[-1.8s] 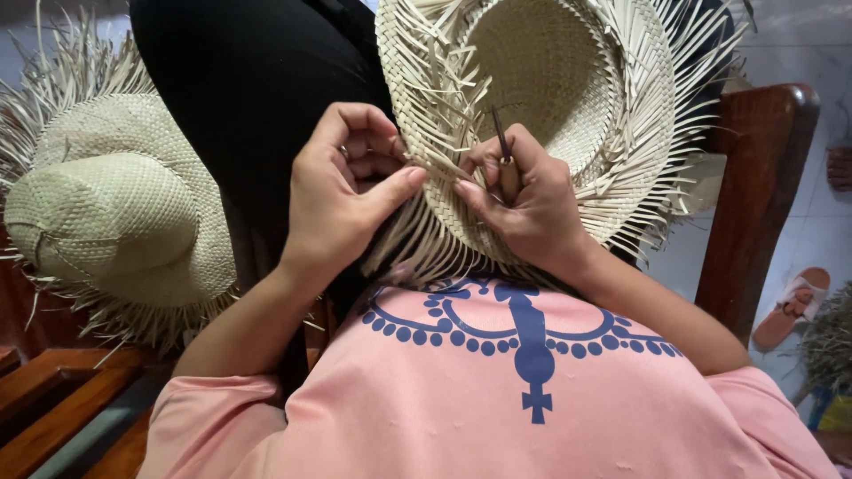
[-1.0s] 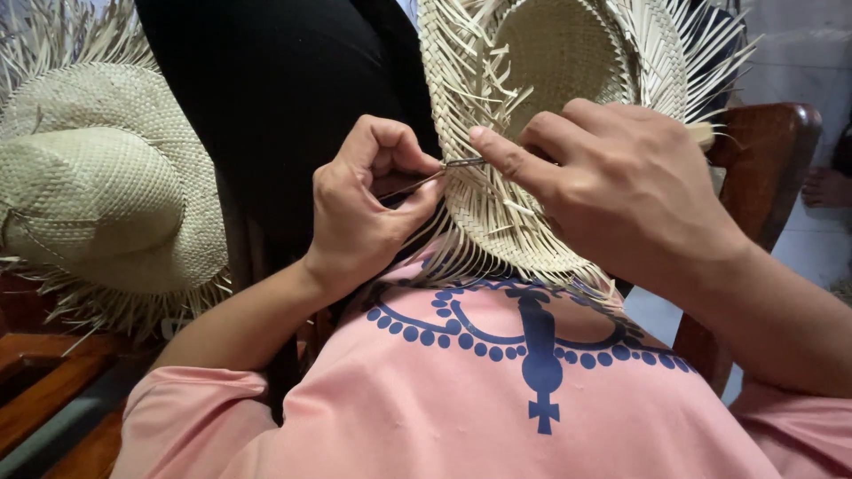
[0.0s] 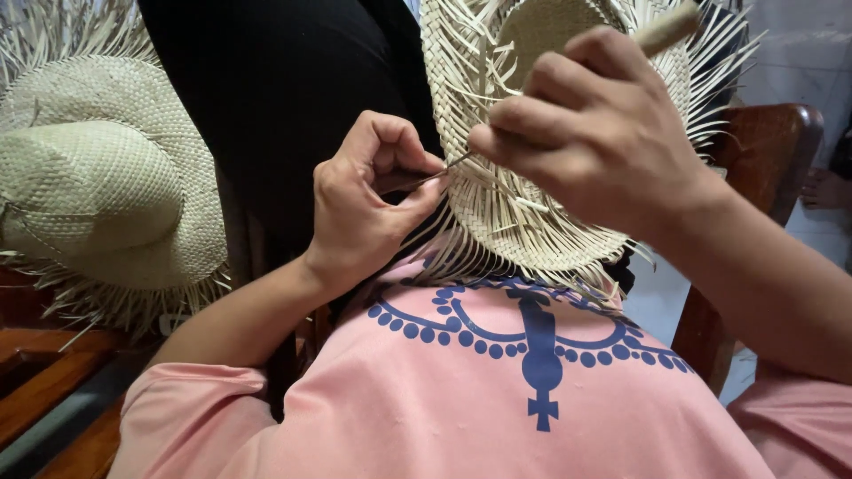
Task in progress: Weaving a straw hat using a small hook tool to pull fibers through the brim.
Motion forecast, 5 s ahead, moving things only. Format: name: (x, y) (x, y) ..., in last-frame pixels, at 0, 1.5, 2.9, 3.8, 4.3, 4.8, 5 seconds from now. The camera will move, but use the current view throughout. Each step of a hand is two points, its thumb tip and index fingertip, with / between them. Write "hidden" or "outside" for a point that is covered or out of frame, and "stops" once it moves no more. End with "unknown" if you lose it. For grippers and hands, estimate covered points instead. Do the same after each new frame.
unfinished fringed straw hat: (532, 60) (560, 104) (562, 100) stops
wooden-handled metal hook tool: (575, 88) (545, 197) (541, 200) (552, 204) (542, 198) stops
left hand: (444, 178)/(422, 160) (458, 179)/(427, 147) (452, 168)/(416, 142) (447, 166)/(416, 142) (448, 167)/(416, 143) (443, 151)/(405, 149) (426, 138)/(401, 149)
right hand: (479, 114)/(477, 128) (497, 197)/(506, 192) (492, 190)/(508, 187) (506, 194)/(491, 189) (490, 189)/(499, 191) (492, 185)/(497, 190) (494, 181)/(499, 186)

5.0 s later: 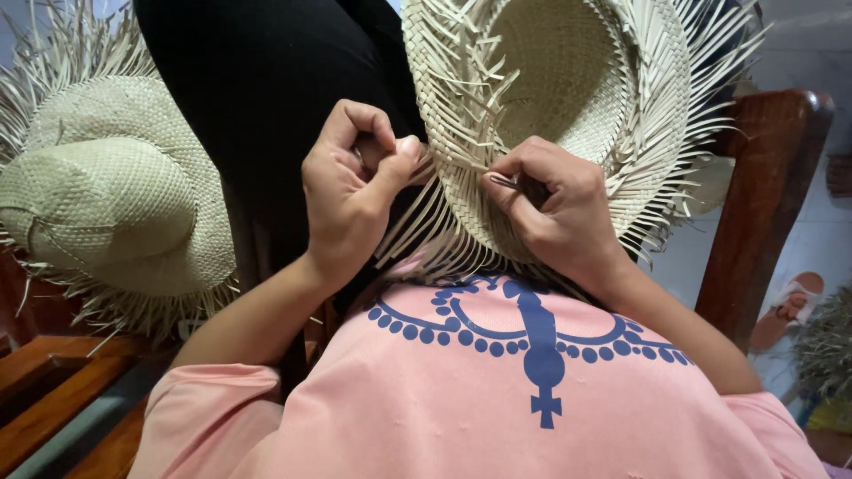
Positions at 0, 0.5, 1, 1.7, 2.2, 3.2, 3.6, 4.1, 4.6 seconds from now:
unfinished fringed straw hat: (550, 96) (549, 96) (551, 95) (554, 93) (544, 102) (536, 101) (533, 99) (529, 105) (526, 100)
wooden-handled metal hook tool: (532, 190) (527, 184) (530, 186) (529, 183) (533, 178) (510, 179) (504, 181) stops
left hand: (415, 141)/(390, 151) (422, 142)/(382, 150) (425, 155)/(396, 155) (447, 155)/(406, 132) (425, 153)/(392, 146) (432, 162)/(394, 137) (422, 168)/(392, 136) (418, 166)/(392, 140) (414, 168)/(390, 141)
right hand: (487, 180)/(492, 184) (486, 173)/(493, 181) (490, 176)/(499, 190) (487, 173)/(492, 178) (526, 195)/(506, 157) (493, 190)/(480, 180) (483, 189)/(474, 178) (474, 184)/(468, 166) (467, 176)/(460, 165)

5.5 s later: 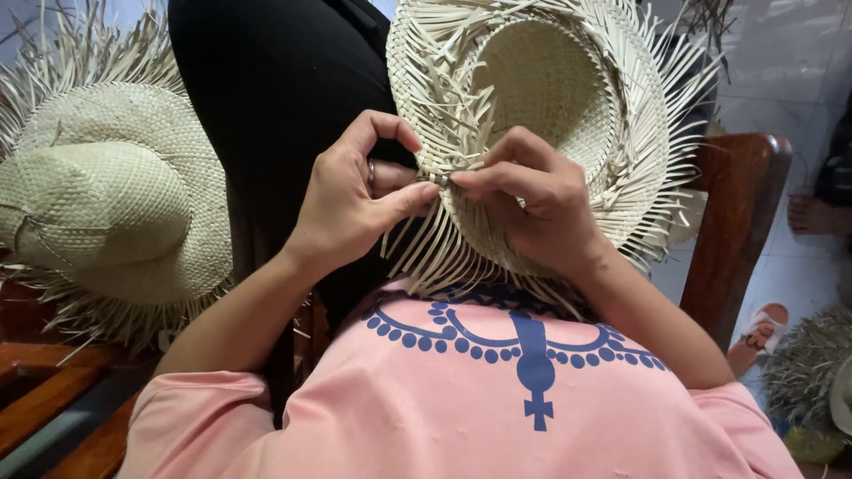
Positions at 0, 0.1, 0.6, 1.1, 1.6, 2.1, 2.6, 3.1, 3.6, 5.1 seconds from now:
unfinished fringed straw hat: (528, 117) (532, 117) (542, 124) (548, 127) (547, 126) (549, 126) (550, 127) (557, 118) (565, 113) (568, 113)
wooden-handled metal hook tool: (486, 189) (486, 189) (488, 190) (503, 188) (502, 187) (500, 194) (495, 190) (494, 173) (505, 184) (551, 215)
left hand: (437, 190)/(414, 154) (438, 191)/(416, 151) (425, 193)/(438, 193) (431, 181)/(430, 170) (426, 177)/(430, 169) (427, 164)/(444, 166) (401, 147)/(398, 161) (414, 151)/(396, 100) (447, 155)/(415, 71) (443, 147)/(417, 83)
right hand: (474, 178)/(456, 180) (460, 180)/(456, 176) (467, 197)/(468, 181) (484, 193)/(487, 174) (482, 195)/(487, 179) (479, 194)/(487, 178) (487, 195)/(488, 176) (482, 170)/(487, 150) (497, 190)/(478, 155) (554, 217)/(523, 193)

